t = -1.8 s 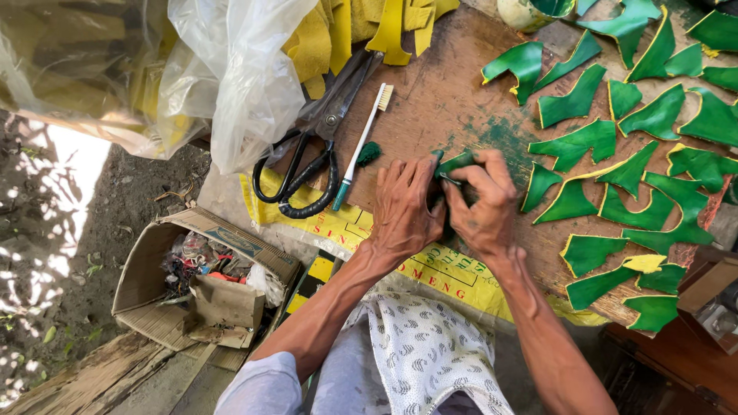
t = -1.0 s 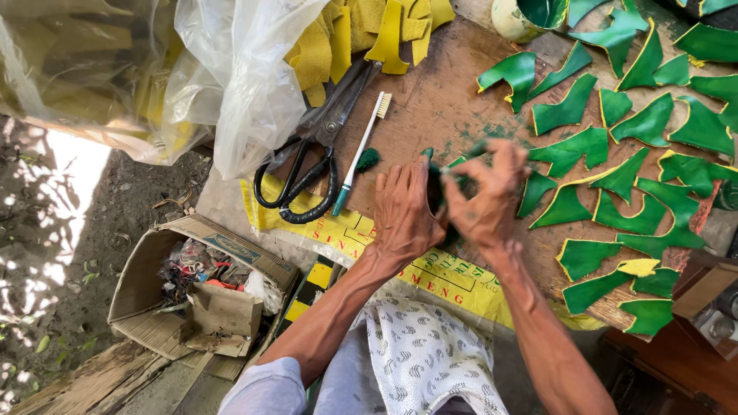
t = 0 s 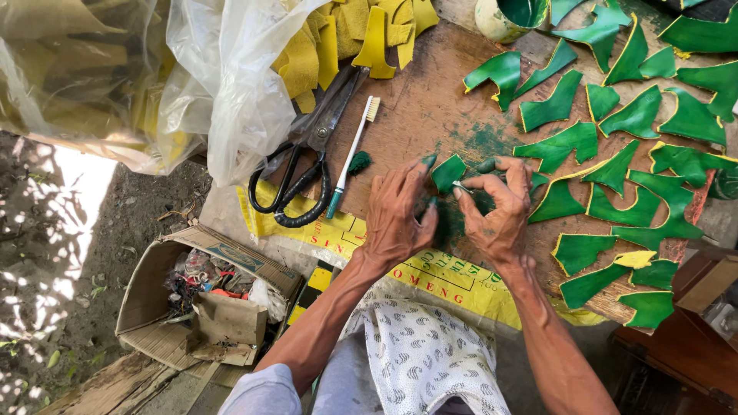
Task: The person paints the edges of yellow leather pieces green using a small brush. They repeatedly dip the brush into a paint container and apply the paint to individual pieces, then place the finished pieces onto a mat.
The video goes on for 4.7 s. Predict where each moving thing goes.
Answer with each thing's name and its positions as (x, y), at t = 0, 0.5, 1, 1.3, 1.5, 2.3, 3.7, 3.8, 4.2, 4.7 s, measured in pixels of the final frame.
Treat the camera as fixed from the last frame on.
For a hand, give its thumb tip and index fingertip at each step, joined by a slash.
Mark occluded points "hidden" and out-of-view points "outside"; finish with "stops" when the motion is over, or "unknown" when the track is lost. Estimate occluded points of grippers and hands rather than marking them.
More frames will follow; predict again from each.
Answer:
small green leather piece: (447, 173) (444, 173) (446, 167) (448, 167) (446, 167) (445, 171) outside outside outside outside
small green-stained paint applicator: (458, 186) (468, 187) (470, 148) (466, 157) (465, 152) (471, 158) (526, 169) (536, 162) (553, 142) (531, 139)
left hand: (431, 206)/(428, 157) (429, 184)/(470, 140) (429, 169)/(470, 124) (432, 164)/(470, 121) (426, 165)/(469, 117) (431, 156)/(463, 114) (525, 19)/outside outside outside outside
right hand: (461, 191)/(469, 184) (468, 193)/(479, 186) (462, 163)/(473, 158) (462, 162)/(471, 159) (458, 166)/(467, 162) (465, 168)/(475, 163) (527, 177)/(540, 171) (534, 170)/(547, 165) (549, 148)/(565, 140) (530, 146)/(545, 138)

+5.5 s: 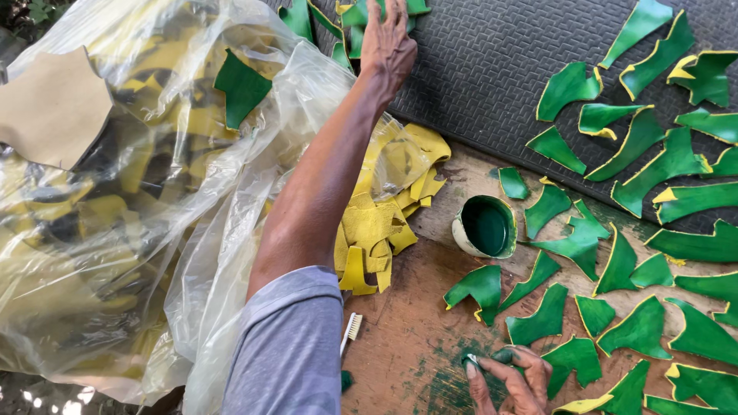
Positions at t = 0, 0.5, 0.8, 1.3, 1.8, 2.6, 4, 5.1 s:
small green-stained paint applicator: (469, 360) (464, 370) (435, 377) (431, 387) (464, 384) (482, 218) (446, 390) (407, 406)
flared green leather piece: (240, 88) (240, 88) (240, 88) (237, 97) (320, 257) (413, 375) (418, 383) (410, 386)
stack of broad green leather pieces: (381, 12) (328, 119) (286, 206) (280, 215) stops
right hand: (470, 367)/(482, 357) (464, 376)/(475, 366) (437, 383)/(447, 373) (433, 397)/(444, 386) (468, 397)/(478, 385) (491, 226)/(489, 221) (453, 396)/(456, 382) (408, 409)/(411, 403)

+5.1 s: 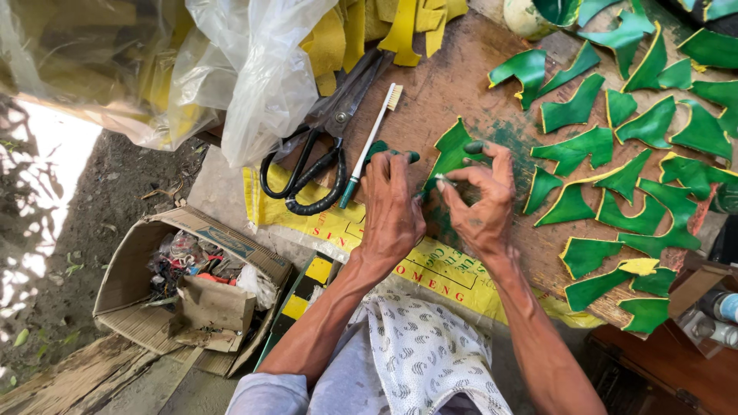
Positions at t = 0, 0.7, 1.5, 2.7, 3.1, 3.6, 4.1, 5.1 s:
small green-stained paint applicator: (439, 178) (437, 177) (464, 144) (484, 170) (489, 157) (459, 168) (469, 157) (487, 178)
flared green leather piece: (451, 151) (454, 147) (447, 148) (461, 182) (461, 184) (458, 179) (451, 185) (467, 161)
left hand: (412, 200)/(410, 156) (422, 198)/(423, 185) (426, 200)/(421, 193) (428, 203)/(429, 175) (429, 211)/(427, 182) (431, 212)/(427, 184) (431, 211)/(426, 186) (437, 197)/(433, 187)
right hand: (439, 181)/(446, 172) (441, 181)/(449, 175) (459, 151)/(471, 152) (479, 177)/(490, 173) (484, 162)/(495, 164) (457, 177)/(469, 176) (463, 164)/(474, 167) (489, 184)/(495, 180)

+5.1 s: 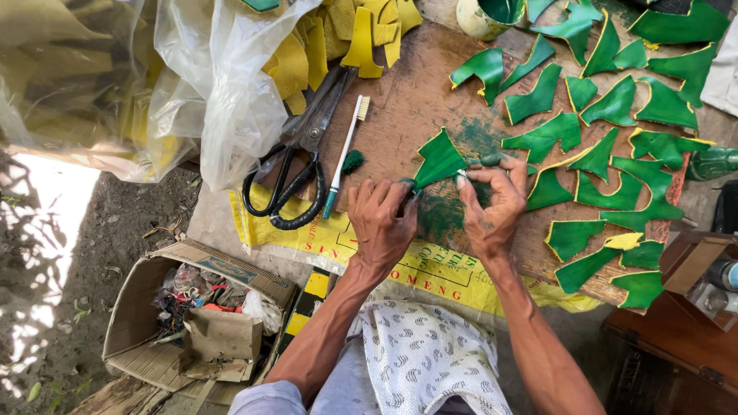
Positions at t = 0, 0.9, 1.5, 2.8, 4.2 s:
small green-stained paint applicator: (460, 174) (439, 183) (428, 184) (432, 175) (453, 169)
left hand: (416, 198)/(410, 189) (406, 201)/(405, 177) (402, 203)/(401, 170) (415, 212)/(415, 201) (414, 208)/(404, 188)
right hand: (462, 179)/(468, 175) (441, 191)/(449, 183) (425, 191)/(434, 182) (431, 181)/(441, 176) (452, 170)/(465, 171)

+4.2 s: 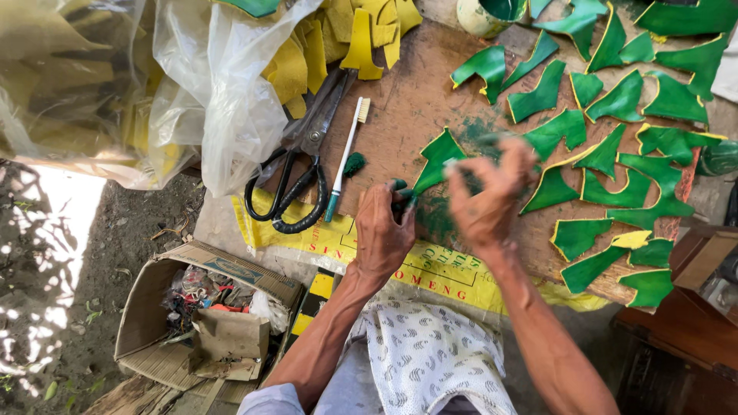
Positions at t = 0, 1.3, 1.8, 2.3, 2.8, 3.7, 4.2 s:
small green-stained paint applicator: (449, 165) (435, 168) (465, 133) (431, 168) (422, 186) (434, 170) (457, 145)
flared green leather piece: (438, 158) (436, 162) (441, 169) (419, 154) (431, 155) stops
right hand: (447, 166)/(460, 167) (445, 167)/(455, 162) (450, 144)/(463, 145) (441, 165)/(454, 166) (425, 195)/(428, 186) (430, 179)/(435, 172) (440, 164)/(451, 162)

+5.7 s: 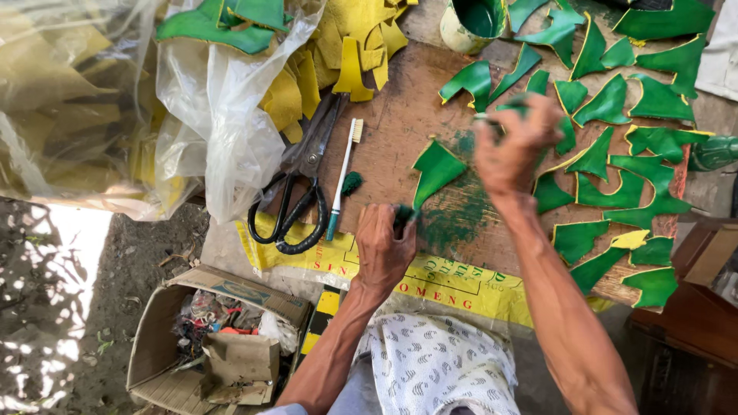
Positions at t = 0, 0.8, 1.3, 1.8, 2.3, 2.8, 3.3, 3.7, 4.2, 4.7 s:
small green-stained paint applicator: (480, 118) (494, 202) (507, 181) (545, 30) (531, 31) (517, 49) (483, 82) (482, 86) (484, 76) (475, 80)
flared green leather piece: (435, 169) (432, 160) (452, 136) outside outside outside stops
left hand: (413, 218)/(401, 212) (405, 153)/(437, 119) (422, 97)/(461, 85) outside outside outside outside outside outside outside
right hand: (470, 132)/(481, 129) (497, 209)/(506, 206) (511, 190)/(519, 183) (543, 43)/(555, 34) (528, 37)/(539, 30) (515, 55)/(528, 45) (486, 85)/(496, 76) (486, 91)/(494, 81) (487, 78)/(498, 68) (477, 78)/(487, 72)

